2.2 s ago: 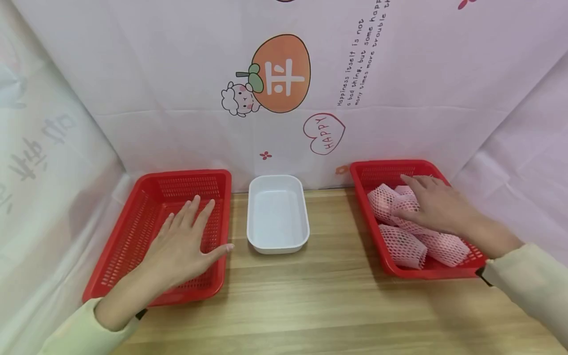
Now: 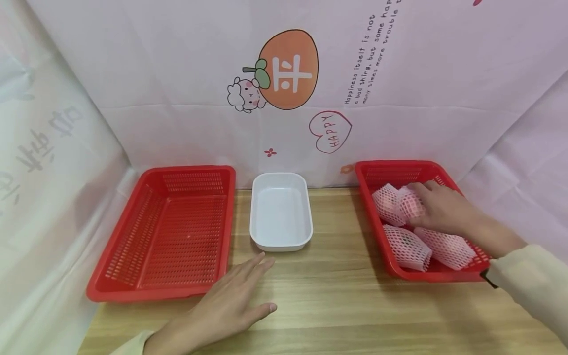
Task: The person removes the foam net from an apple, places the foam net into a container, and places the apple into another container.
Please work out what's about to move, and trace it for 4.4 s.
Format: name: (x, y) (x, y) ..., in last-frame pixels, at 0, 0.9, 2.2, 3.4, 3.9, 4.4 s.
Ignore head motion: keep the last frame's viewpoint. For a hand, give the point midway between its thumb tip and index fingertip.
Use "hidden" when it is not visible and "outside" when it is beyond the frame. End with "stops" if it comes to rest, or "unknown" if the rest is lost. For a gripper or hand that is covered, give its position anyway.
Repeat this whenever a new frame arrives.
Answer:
red apple: (416, 208) (375, 212) (306, 281) (306, 287) stops
white foam net: (414, 207) (372, 212) (304, 281) (304, 287) stops
right hand: (414, 206) (370, 213) (303, 282) (304, 288) (315, 286) (312, 286)

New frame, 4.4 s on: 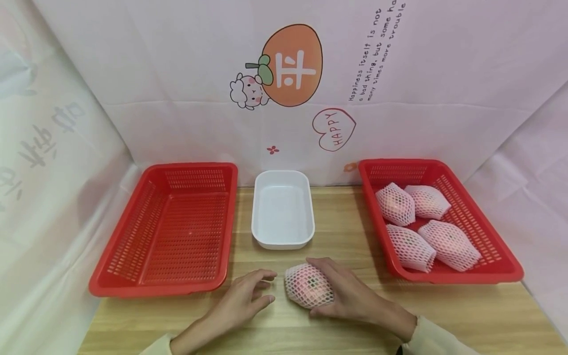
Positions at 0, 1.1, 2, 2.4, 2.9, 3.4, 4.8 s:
red apple: (311, 286) (304, 285) (301, 285) (297, 283) (291, 284) (289, 284) (275, 279)
white foam net: (310, 286) (302, 284) (299, 284) (296, 282) (291, 283) (291, 283) (289, 275)
left hand: (281, 287) (285, 279) (296, 286) (297, 284) (297, 284) (293, 285) (279, 278)
right hand: (314, 286) (305, 284) (302, 285) (298, 282) (294, 283) (296, 283) (302, 273)

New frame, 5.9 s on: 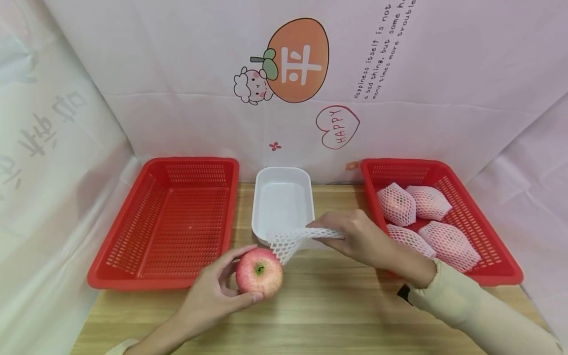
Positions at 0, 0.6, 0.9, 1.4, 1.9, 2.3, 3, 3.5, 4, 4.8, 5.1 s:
red apple: (259, 273) (238, 256) (226, 238) (200, 199) (176, 177) (174, 171) (182, 180) (182, 183) (183, 189) stops
white foam net: (297, 240) (291, 191) (288, 178) (288, 175) (282, 179) (280, 186) (276, 186) (284, 190) stops
left hand: (266, 272) (245, 253) (231, 234) (201, 192) (182, 169) (179, 162) (187, 172) (179, 175) (180, 181) (181, 187) (180, 188)
right hand: (316, 238) (305, 190) (302, 175) (302, 169) (297, 172) (293, 177) (291, 182) (291, 179) (300, 175) (337, 170) (349, 170)

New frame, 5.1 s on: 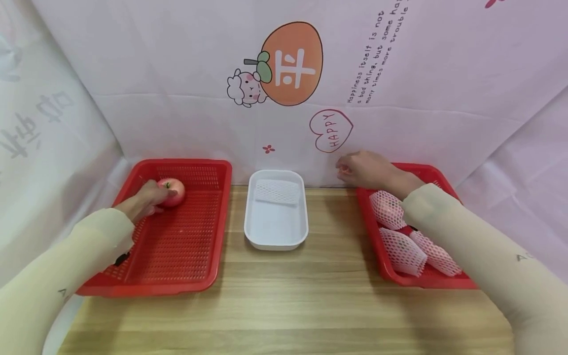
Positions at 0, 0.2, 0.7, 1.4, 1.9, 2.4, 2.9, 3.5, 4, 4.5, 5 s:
red apple: (403, 251) (403, 251) (403, 251) (403, 251) (403, 251) (402, 250) (400, 251) (398, 248) (392, 224) (362, 224) (333, 249)
white foam net: (403, 251) (403, 251) (403, 251) (403, 251) (403, 251) (401, 250) (399, 251) (396, 248) (389, 224) (359, 224) (331, 249)
left hand: (171, 190) (172, 189) (166, 184) (175, 179) (191, 179) (207, 186) (219, 195) (228, 206) (233, 212) (246, 225) (259, 240)
right hand: (342, 173) (350, 177) (374, 198) (392, 223) (393, 238) (394, 251) (390, 251) (393, 248) (398, 225) (367, 228) (339, 251)

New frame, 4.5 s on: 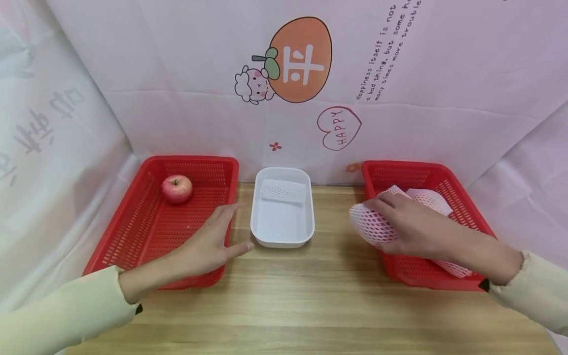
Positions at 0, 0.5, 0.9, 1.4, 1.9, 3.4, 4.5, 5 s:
red apple: (376, 224) (344, 248) (325, 264) (307, 279) (300, 285) (300, 280) stops
white foam net: (375, 224) (343, 248) (324, 264) (306, 279) (298, 285) (299, 280) stops
left hand: (253, 223) (266, 238) (271, 250) (276, 265) (276, 270) (280, 277) (278, 277) (278, 273)
right hand: (376, 228) (347, 251) (327, 269) (309, 283) (301, 289) (305, 276) stops

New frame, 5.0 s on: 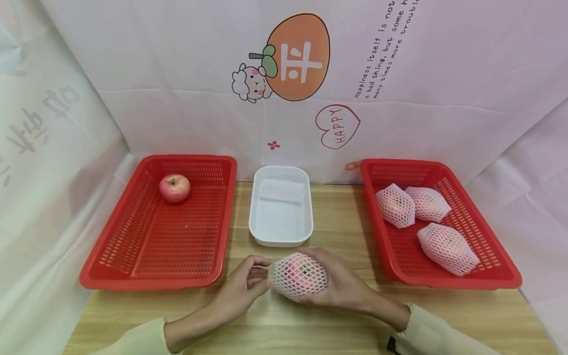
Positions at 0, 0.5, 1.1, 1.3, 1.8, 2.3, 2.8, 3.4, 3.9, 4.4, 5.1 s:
red apple: (302, 277) (302, 278) (302, 280) (301, 280) (300, 279) (298, 279) (294, 278) (289, 274) (287, 273) (284, 271) (276, 267)
white foam net: (300, 277) (300, 278) (299, 281) (299, 281) (298, 281) (298, 281) (296, 280) (296, 276) (296, 275) (297, 272) (302, 263)
left hand: (277, 272) (279, 275) (283, 275) (284, 275) (289, 276) (293, 276) (291, 273) (285, 271) (286, 272) (284, 271) (281, 263)
right hand: (304, 274) (303, 276) (302, 277) (301, 278) (299, 278) (296, 278) (294, 277) (297, 275) (302, 274) (307, 270) (322, 264)

